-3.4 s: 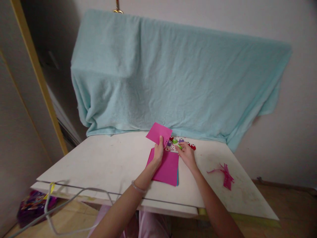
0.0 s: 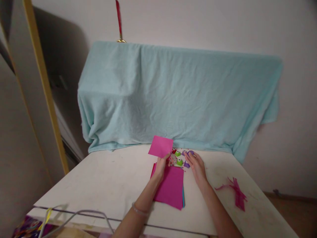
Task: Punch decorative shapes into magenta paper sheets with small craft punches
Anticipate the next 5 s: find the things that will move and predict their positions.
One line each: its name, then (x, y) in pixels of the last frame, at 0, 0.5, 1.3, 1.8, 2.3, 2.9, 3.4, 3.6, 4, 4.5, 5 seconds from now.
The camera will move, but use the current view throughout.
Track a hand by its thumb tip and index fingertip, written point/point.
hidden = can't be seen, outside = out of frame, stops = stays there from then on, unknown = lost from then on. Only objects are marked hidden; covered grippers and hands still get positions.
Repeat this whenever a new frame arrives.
magenta paper sheet with punched edge: (161, 147) (169, 147) (174, 147) (173, 147) (175, 147) stops
purple craft punch: (187, 165) (188, 156) (182, 161) stops
left hand: (170, 153)/(172, 161) (173, 154)/(176, 164) (176, 156)/(175, 167) (175, 156)/(174, 165) (176, 157)/(176, 161) (176, 157)/(176, 163) (176, 157)/(175, 165) stops
right hand: (191, 154)/(190, 153) (192, 153)/(189, 159) (183, 155)/(182, 162) stops

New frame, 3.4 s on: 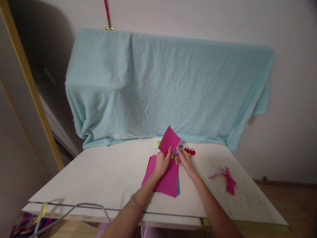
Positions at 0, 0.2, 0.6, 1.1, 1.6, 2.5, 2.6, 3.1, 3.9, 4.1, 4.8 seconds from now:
left hand: (171, 149)/(171, 157) (171, 149)/(171, 157) (171, 149)/(171, 157) (172, 149)/(171, 157) (172, 150)/(172, 158) (174, 151)/(174, 161) (174, 151)/(174, 161) (173, 150)/(173, 160) (174, 151)/(175, 159) stops

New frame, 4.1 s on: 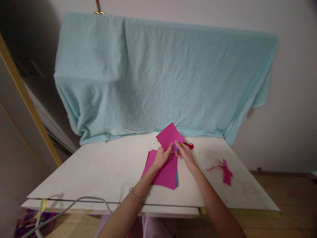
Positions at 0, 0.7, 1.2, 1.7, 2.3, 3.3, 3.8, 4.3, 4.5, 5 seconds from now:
left hand: (172, 145)/(174, 154) (173, 145)/(175, 154) (173, 145)/(175, 154) (174, 145)/(176, 152) (179, 149)/(178, 145) (171, 143)/(174, 150) (171, 143)/(173, 147) unknown

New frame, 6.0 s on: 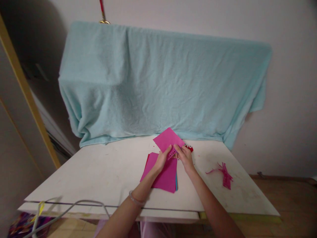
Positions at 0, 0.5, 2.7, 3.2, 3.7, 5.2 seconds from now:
left hand: (171, 146)/(174, 148) (170, 145)/(173, 147) (172, 149)/(172, 148) (171, 148)/(168, 145) unknown
right hand: (176, 146)/(176, 151) (179, 144)/(179, 151) (180, 144)/(179, 152) (182, 144)/(176, 149) (182, 144)/(176, 148) (177, 147)/(176, 148)

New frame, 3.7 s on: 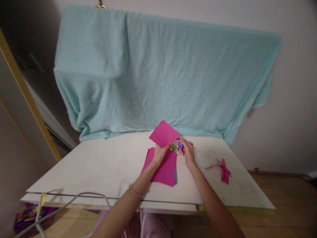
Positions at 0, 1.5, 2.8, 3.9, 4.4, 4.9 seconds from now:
right hand: (183, 139)/(177, 143) (177, 142)/(177, 143) stops

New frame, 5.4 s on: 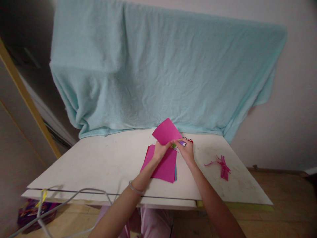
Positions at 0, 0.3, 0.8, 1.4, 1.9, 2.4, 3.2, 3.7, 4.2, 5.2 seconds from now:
right hand: (176, 140)/(175, 142) (176, 141)/(176, 142) (176, 140)/(176, 142) (184, 136)/(183, 136) (190, 134)/(183, 145) (182, 136)/(181, 143) stops

